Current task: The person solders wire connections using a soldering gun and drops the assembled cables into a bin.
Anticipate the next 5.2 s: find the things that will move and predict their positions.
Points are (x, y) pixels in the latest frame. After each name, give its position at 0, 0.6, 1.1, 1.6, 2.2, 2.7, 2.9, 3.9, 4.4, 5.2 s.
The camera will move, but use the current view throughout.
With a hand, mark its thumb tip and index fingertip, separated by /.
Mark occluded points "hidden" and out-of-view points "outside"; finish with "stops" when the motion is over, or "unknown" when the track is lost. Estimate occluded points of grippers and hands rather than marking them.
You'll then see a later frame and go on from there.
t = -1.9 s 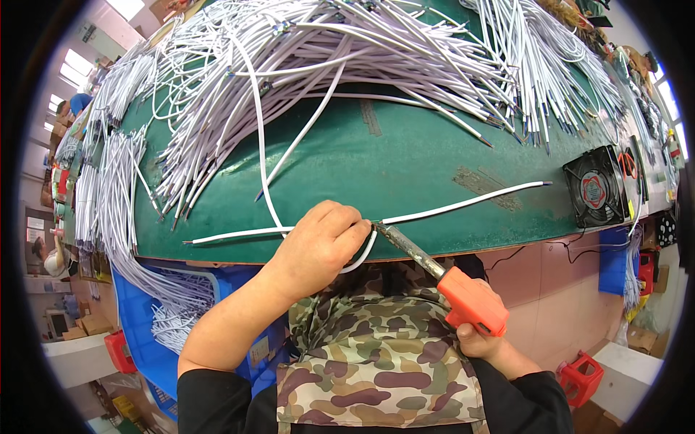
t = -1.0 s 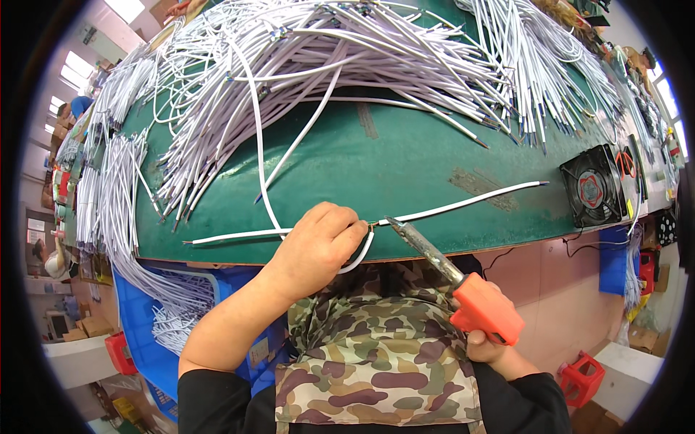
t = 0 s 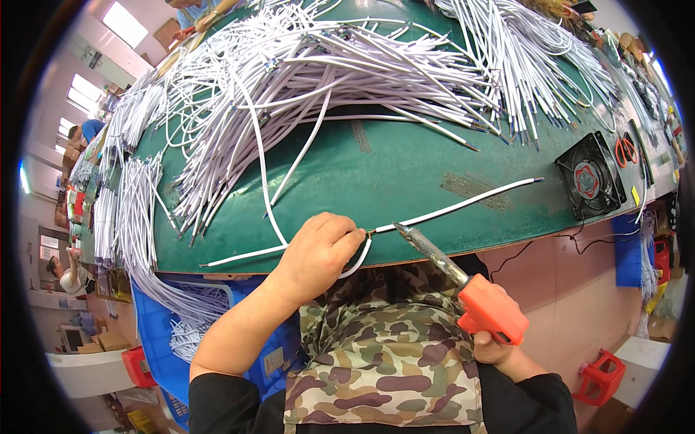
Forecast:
orange soldering gun: (479, 297) (536, 299) (583, 267) (572, 228) (575, 240) (558, 245) (568, 249) (459, 217) (439, 209) (447, 202)
white branched cable assembly: (368, 233) (362, 234) (107, 280) hidden (139, 171) hidden hidden hidden hidden hidden
white branched cable assembly: hidden hidden hidden hidden hidden (248, 111) (189, 86) (381, 257) (376, 251) (376, 233)
left hand: (348, 245)/(361, 232) (350, 242)/(357, 226) (96, 288)/(100, 272) unknown
right hand: (471, 342)/(480, 291) (527, 344)/(504, 294) (569, 323)/(557, 260) (572, 277)/(556, 223) (563, 290)/(563, 235) (554, 293)/(550, 241) (561, 295)/(560, 244) (480, 273)/(448, 220) (450, 269)/(428, 217) (467, 255)/(435, 211)

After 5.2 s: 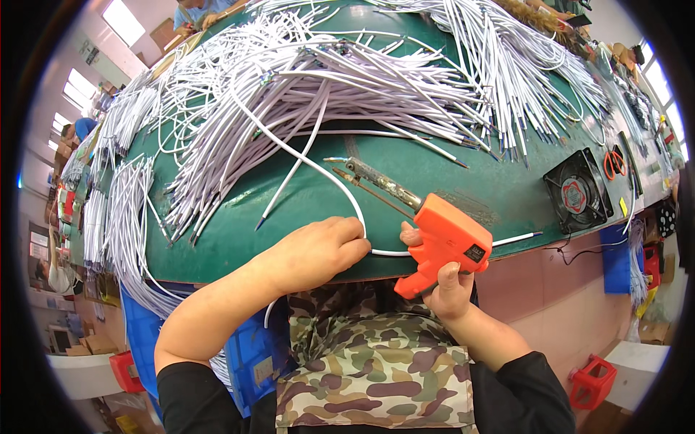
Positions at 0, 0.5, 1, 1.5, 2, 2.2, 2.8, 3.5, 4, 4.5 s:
orange soldering gun: (437, 219) (442, 214) (443, 214) (415, 213) (403, 201) (401, 201) (459, 292) (455, 297) (452, 299) (450, 299)
right hand: (455, 271)/(425, 228) (461, 265)/(432, 220) (469, 261)/(434, 219) (441, 265)/(403, 225) (432, 254)/(386, 213) (434, 251)/(393, 214) (463, 328)/(447, 302) (454, 337)/(460, 283) (452, 336)/(458, 284) (449, 335)/(451, 296)

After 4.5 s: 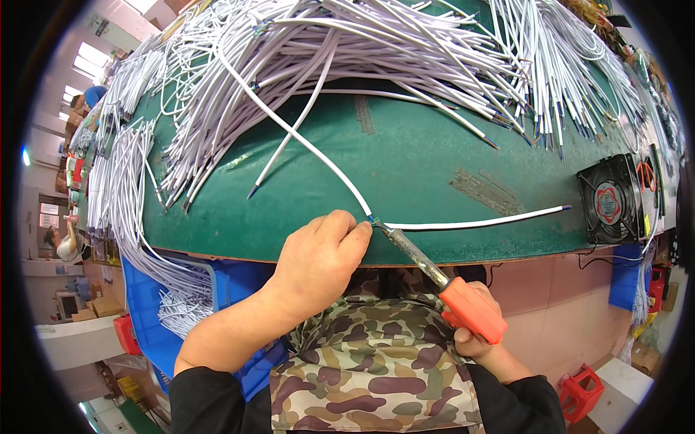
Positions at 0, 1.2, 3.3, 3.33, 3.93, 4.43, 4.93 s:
orange soldering gun: (458, 297) (450, 304) (640, 328) (634, 326) (441, 207) (426, 209) (476, 281)
white branched cable assembly: (375, 221) (376, 221) (242, 202) (269, 208) (368, 235) (372, 231) (373, 231)
left hand: (350, 244)/(363, 228) (349, 242)/(365, 226) (228, 190)/(230, 188) (272, 198)/(274, 195) (335, 252)/(330, 232) (362, 234)/(362, 231) (360, 235)/(365, 230)
right hand: (452, 338)/(460, 294) (433, 339)/(465, 295) (602, 391)/(614, 301) (596, 391)/(607, 296) (460, 274)/(425, 201) (447, 281)/(413, 210) (473, 334)/(461, 285)

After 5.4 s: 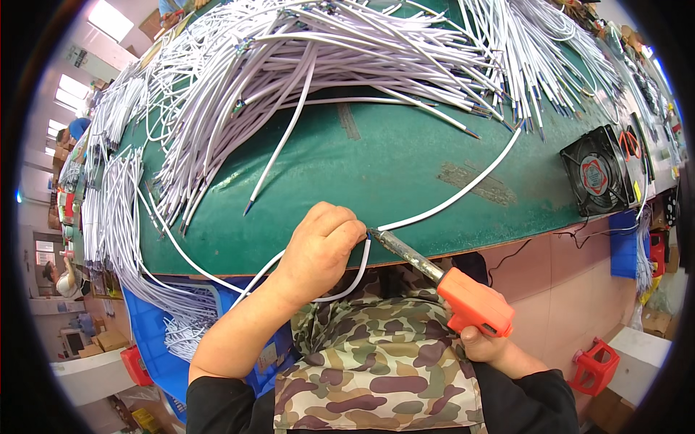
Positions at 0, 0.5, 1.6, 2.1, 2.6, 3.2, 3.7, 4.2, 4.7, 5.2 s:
orange soldering gun: (458, 292) (455, 295) (496, 297) (585, 258) (567, 239) (559, 248) (558, 256) (651, 308) (457, 228) (539, 185)
white branched cable assembly: hidden hidden hidden hidden hidden hidden (193, 20) (332, 191) (368, 242) (378, 245)
right hand: (455, 339)/(461, 282) (446, 342)/(462, 289) (488, 339)/(477, 318) (576, 315)/(567, 254) (565, 299)/(552, 237) (555, 307)/(540, 247) (552, 310)/(542, 252) (623, 365)/(634, 283) (479, 290)/(440, 235) (560, 261)/(509, 181)

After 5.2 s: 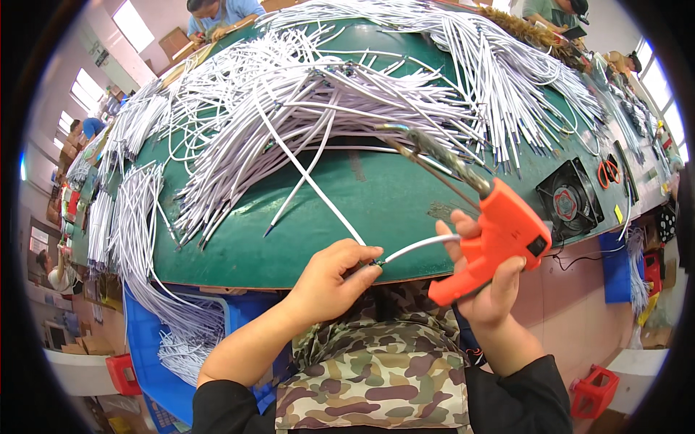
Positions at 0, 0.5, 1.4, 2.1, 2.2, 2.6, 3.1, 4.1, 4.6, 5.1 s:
orange soldering gun: (503, 212) (437, 227) (345, 187) (353, 215) (351, 217) (341, 233) (347, 228) (346, 244) (366, 240) (353, 240)
white branched cable assembly: (378, 261) (371, 279) (343, 279) (349, 270) (348, 277) (351, 291) (349, 274) (359, 290) (355, 281) (344, 275)
left hand: (374, 270)/(378, 255) (364, 278)/(352, 260) (343, 287)/(338, 275) (342, 269)/(335, 255) (340, 275)/(338, 263) (344, 288)/(347, 290) (342, 280)/(345, 282) (358, 287)/(353, 286) (361, 291)/(356, 291) (346, 284)/(343, 279)
right hand: (522, 267)/(480, 211) (463, 285)/(410, 238) (381, 206)/(345, 189) (386, 247)/(357, 218) (378, 251)/(353, 223) (373, 265)/(348, 235) (383, 258)/(352, 238) (390, 274)/(352, 248) (404, 275)/(358, 240) (392, 270)/(357, 245)

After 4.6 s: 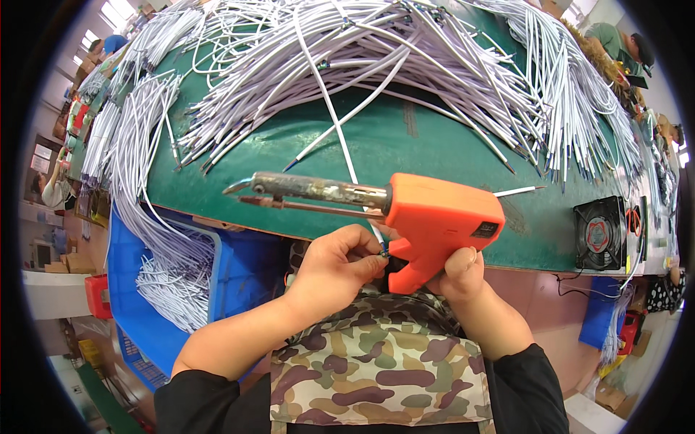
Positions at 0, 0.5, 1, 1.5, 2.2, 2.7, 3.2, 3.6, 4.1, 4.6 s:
orange soldering gun: (419, 207) (404, 203) (380, 188) (400, 202) (384, 204) (379, 209) (371, 213) (407, 221) (444, 270) (439, 300)
white branched cable assembly: (386, 250) (376, 240) (363, 223) (361, 227) (354, 225) (344, 227) (345, 227) (346, 231) (349, 229) (352, 227)
left hand: (384, 260)/(378, 259) (370, 248)/(368, 242) (356, 235)/(358, 226) (341, 245)/(353, 230) (333, 245)/(346, 230) (324, 247)/(337, 234) (331, 253)/(340, 231) (332, 260)/(344, 239) (336, 256)/(343, 240) (346, 251)/(346, 243)
right hand: (458, 260)/(404, 203) (444, 251)/(404, 210) (411, 238)/(382, 201) (431, 250)/(401, 205) (422, 256)/(384, 225) (405, 261)/(380, 215) (399, 267)/(376, 210) (441, 279)/(403, 225) (445, 322)/(428, 272) (443, 337)/(432, 301)

